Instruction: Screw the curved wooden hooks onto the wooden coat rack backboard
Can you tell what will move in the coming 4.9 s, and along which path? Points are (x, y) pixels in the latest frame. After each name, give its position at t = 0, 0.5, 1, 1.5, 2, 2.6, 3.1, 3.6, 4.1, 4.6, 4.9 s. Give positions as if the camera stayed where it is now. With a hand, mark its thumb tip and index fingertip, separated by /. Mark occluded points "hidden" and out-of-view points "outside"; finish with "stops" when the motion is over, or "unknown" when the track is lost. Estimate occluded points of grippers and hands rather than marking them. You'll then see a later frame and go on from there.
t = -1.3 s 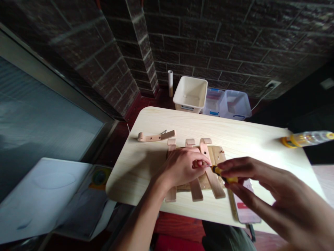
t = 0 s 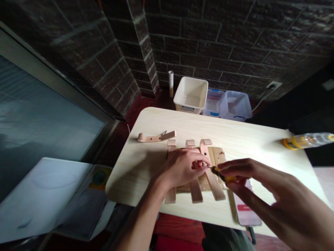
yellow and black screwdriver: (220, 174) (220, 173) (218, 172) (220, 180) (217, 171) (217, 172) (216, 170) (215, 172) (214, 174) (222, 170) (218, 166)
left hand: (206, 168)/(210, 166) (206, 168)/(210, 168) (207, 167)/(210, 167) (207, 168)/(210, 168) (207, 167)/(209, 167) (207, 167)/(210, 167) (206, 165)/(209, 167) (208, 165)/(208, 166) (206, 167)/(209, 167) (204, 164)/(209, 166) (199, 171)/(207, 167)
right hand: (230, 189)/(216, 173) (235, 193)/(216, 182) (236, 190)/(220, 185) (236, 195)/(220, 186) (238, 192)/(220, 179) (237, 194)/(221, 179) (234, 190)/(218, 173) (232, 189)/(216, 174) (227, 190)/(213, 181) (229, 177)/(216, 160) (227, 168)/(227, 171)

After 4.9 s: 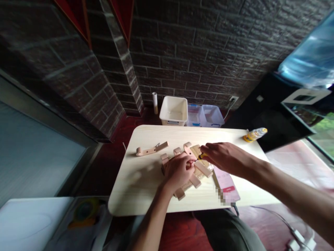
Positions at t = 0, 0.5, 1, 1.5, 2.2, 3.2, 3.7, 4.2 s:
yellow and black screwdriver: (201, 156) (201, 171) (204, 181) hidden hidden (203, 178) (204, 178) hidden
wooden coat rack backboard with hooks: (187, 171) (188, 180) (189, 187) (186, 185) stops
left hand: (191, 166)/(196, 162) (190, 179)/(198, 174) (191, 186)/(198, 183) (190, 176)/(190, 181) (192, 179)/(195, 180) (192, 179)/(198, 179) (192, 180)/(199, 179) (193, 181)/(197, 180)
right hand: (207, 156)/(207, 158) (207, 170)/(207, 172) (206, 183)/(206, 179) (206, 178)/(203, 180) (204, 176)/(204, 179) (208, 175)/(207, 180) (210, 178)/(204, 175) (206, 176)/(206, 181)

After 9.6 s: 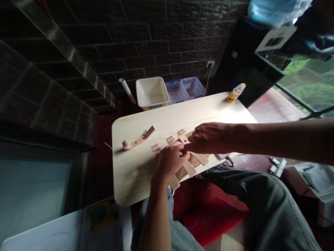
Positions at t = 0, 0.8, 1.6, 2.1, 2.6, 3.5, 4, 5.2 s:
right hand: (194, 144)/(192, 148) (198, 143)/(192, 145) (200, 144)/(192, 146) (199, 145)/(197, 145) (199, 142)/(200, 146) (200, 144)/(194, 144) stops

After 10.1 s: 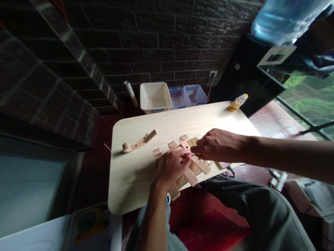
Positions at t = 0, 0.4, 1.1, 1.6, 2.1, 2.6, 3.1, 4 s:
yellow and black screwdriver: (198, 155) (197, 154) (197, 154) (198, 155) (200, 155) (197, 154) (198, 155) (190, 144)
wooden coat rack backboard with hooks: (183, 163) (183, 163) (182, 165) (182, 165) (182, 166) (182, 167) (186, 170) (188, 166)
left hand: (188, 156)/(192, 155) (188, 156)/(192, 156) (187, 156)/(193, 156) (189, 159)/(194, 158) (191, 156)/(195, 157) (188, 156)/(193, 154) (193, 160)/(195, 154) (156, 171)/(156, 162)
right hand: (199, 154)/(196, 153) (200, 149)/(198, 152) (201, 152)/(198, 153) (201, 154)/(199, 154) (206, 154)/(202, 154) (200, 155)/(203, 155) (196, 154)/(193, 152) (187, 138)/(178, 136)

